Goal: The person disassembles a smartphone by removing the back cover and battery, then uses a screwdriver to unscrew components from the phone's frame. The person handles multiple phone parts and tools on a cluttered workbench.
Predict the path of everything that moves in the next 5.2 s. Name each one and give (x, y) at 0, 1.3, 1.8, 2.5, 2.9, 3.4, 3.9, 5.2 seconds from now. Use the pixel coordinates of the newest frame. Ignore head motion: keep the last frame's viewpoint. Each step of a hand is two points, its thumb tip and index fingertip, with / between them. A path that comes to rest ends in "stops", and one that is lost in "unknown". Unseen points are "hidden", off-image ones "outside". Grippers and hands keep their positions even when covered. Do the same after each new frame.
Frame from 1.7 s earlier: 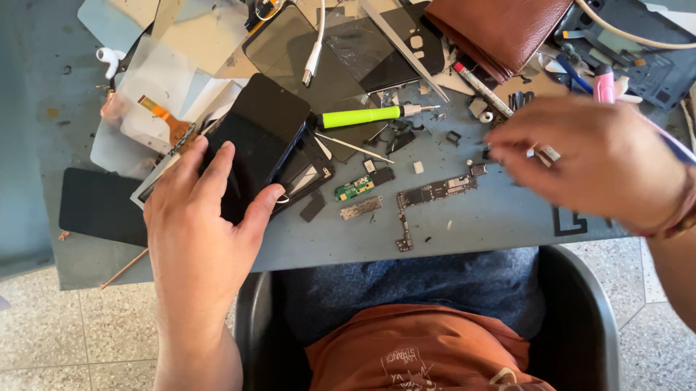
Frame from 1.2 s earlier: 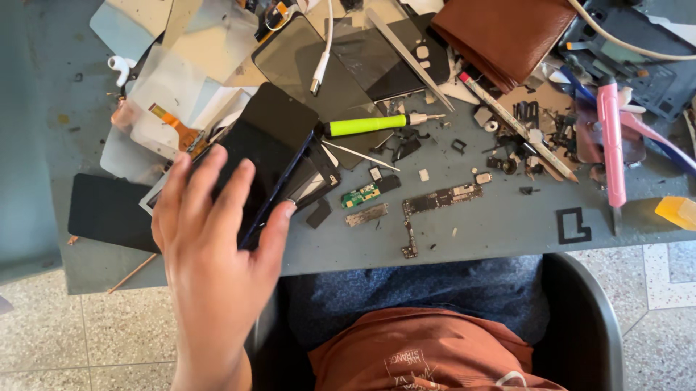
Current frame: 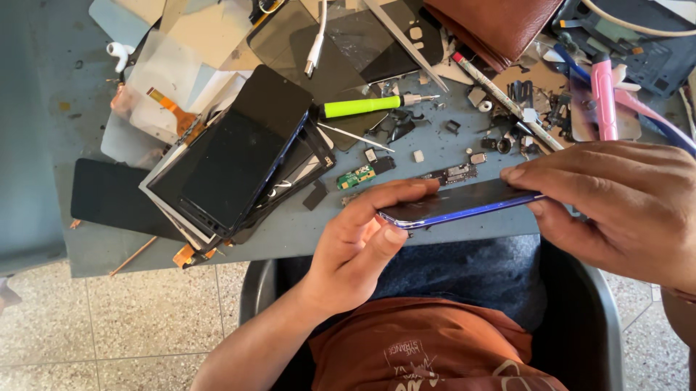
black Tecno smartphone body: (461, 203) (452, 226) (448, 215) (452, 256) (444, 241) (443, 231) (425, 233) (407, 207)
blue phone back cover: (465, 213) (478, 245) (481, 215) (459, 265) (461, 240) (465, 240) (432, 233) (413, 209)
left hand: (401, 229)/(421, 194) (428, 234)/(449, 185) (423, 222)/(439, 179) (438, 289)/(466, 217) (450, 287)/(436, 198) (461, 282)/(421, 187) (426, 264)/(442, 218) (374, 182)/(444, 186)
right hand: (530, 200)/(521, 169) (489, 221)/(524, 220) (467, 282)/(470, 269) (485, 228)/(499, 163) (479, 224)/(512, 226) (483, 220)/(504, 227) (477, 210)/(529, 159) (484, 168)/(508, 133)

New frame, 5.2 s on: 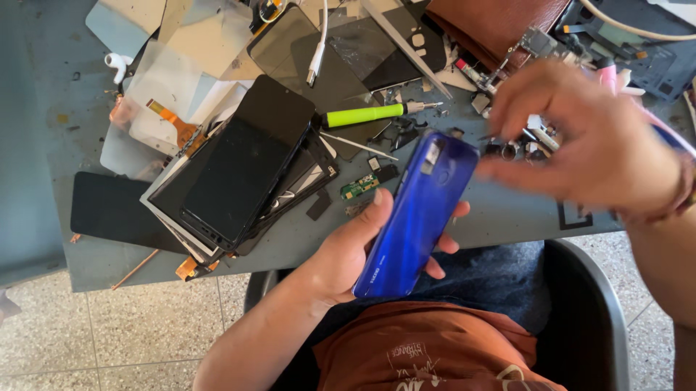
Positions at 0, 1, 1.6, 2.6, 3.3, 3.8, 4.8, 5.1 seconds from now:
black Tecno smartphone body: (411, 214) (428, 220) (417, 222) (439, 209) (443, 200) (448, 211) (458, 228) (440, 233)
blue phone back cover: (418, 215) (425, 234) (422, 230) (443, 214) (470, 194) (484, 194) (475, 250) (440, 242)
left hand: (378, 190)/(447, 191) (402, 216)/(452, 201) (384, 215)/(453, 207) (374, 199)/(453, 188) (422, 225)/(419, 164) (422, 242)/(417, 166) (427, 265)/(434, 177) (416, 257)/(461, 196)
right hand: (488, 173)/(512, 139) (470, 211)/(514, 162) (464, 203)/(528, 161) (506, 179)/(493, 140) (446, 310)/(457, 307) (448, 268)/(480, 253) (490, 211)/(555, 171) (470, 221)/(502, 158)

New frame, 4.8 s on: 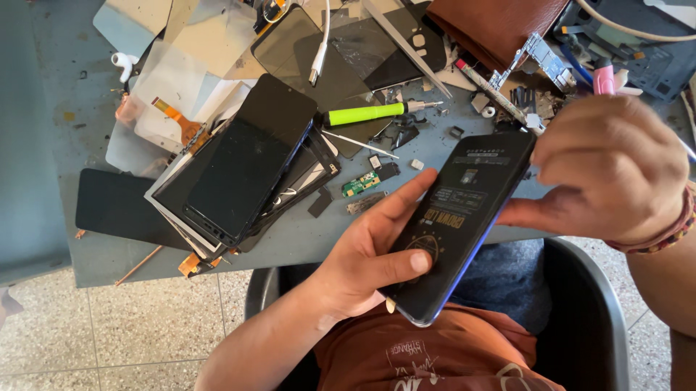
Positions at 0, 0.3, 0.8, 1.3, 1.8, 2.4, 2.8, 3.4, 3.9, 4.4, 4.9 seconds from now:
black Tecno smartphone body: (457, 226) (439, 230) (433, 219) (418, 205) (419, 204) (422, 197) (406, 176) (387, 173) (383, 177) (305, 163) (262, 153)
blue phone back cover: (474, 248) (440, 239) (430, 229) (424, 213) (428, 214) (437, 217) (439, 204) (595, 161) (658, 22) (647, 27) (628, 35)
left hand: (426, 261)/(434, 176) (415, 253)/(460, 195) (398, 232)/(461, 199) (385, 223)/(454, 190) (381, 225)/(455, 195) (380, 220)/(461, 198) (355, 189)/(445, 185) (333, 176)/(428, 155) (340, 196)/(416, 147) (317, 209)/(333, 116) (268, 201)/(286, 111)
right hand: (488, 209)/(552, 169) (469, 218)/(500, 156) (477, 200)/(498, 140) (465, 198)/(482, 136) (470, 196)/(495, 150) (484, 210)/(513, 157) (509, 193)/(522, 148) (621, 199)/(660, 171) (647, 145)/(668, 120) unknown

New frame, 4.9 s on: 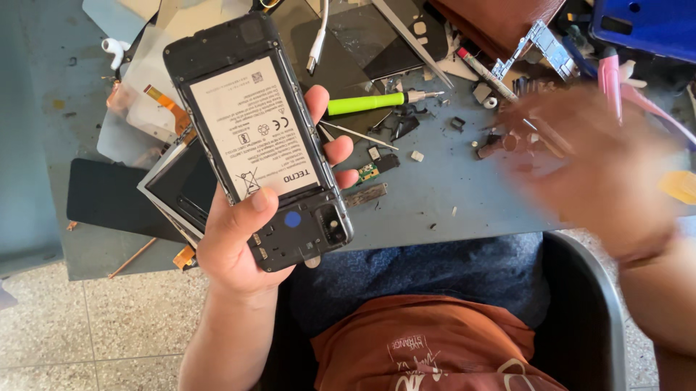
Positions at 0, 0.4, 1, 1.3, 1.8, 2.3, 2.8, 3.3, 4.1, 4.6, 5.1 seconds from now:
black Tecno smartphone body: (259, 141) (263, 141) (328, 161) (412, 185) (491, 157) (527, 137) (529, 136) (573, 135) (448, 196) (437, 202) (438, 201)
black phone with dark blue edge: (196, 195) (196, 195) (196, 195) (196, 195) (264, 120) (264, 124) (272, 125) (453, 196) hidden hidden hidden
small green circuit board: (369, 172) (367, 171) (368, 153) (369, 146) stops
left hand: (264, 190)/(283, 99) (269, 191)/(290, 102) (351, 210)/(363, 127) (429, 240)/(434, 170) (291, 161)/(221, 102) (287, 167)/(245, 121) (301, 180)/(252, 115) (446, 247)/(456, 180) (403, 251)/(368, 167) (402, 251)/(373, 168) (400, 252)/(380, 183)
right hand: (528, 142)/(526, 119) (390, 213)/(367, 195) (419, 173)/(395, 163) (451, 215)/(427, 183) (526, 186)/(494, 166) (558, 167)/(527, 136) (563, 170)/(534, 139) (604, 167)/(574, 122) (481, 190)/(460, 154) (479, 247)/(459, 159) (523, 237)/(546, 180)

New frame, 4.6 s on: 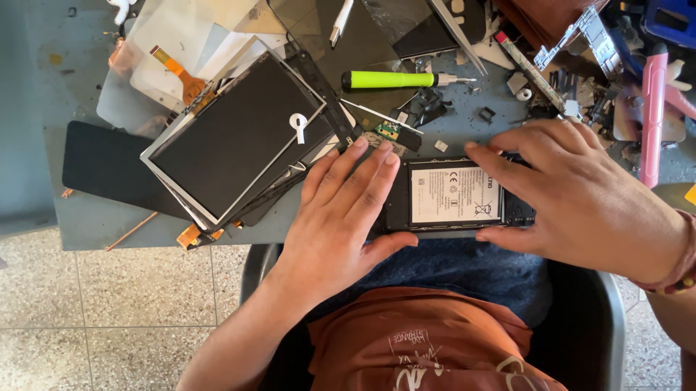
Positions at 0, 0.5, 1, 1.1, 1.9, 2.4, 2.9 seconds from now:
lime green screwdriver: (400, 79) (400, 79) (400, 79) (400, 79) (400, 79) (390, 82) (510, 18)
left hand: (413, 243)/(393, 155) (411, 243)/(397, 171) (410, 243)/(407, 188) stops
right hand: (490, 243)/(480, 152) (537, 237)/(569, 181) (683, 202)/(678, 196) outside (513, 145)/(511, 128) (410, 95)/(394, 69) (486, 52)/(486, 37)

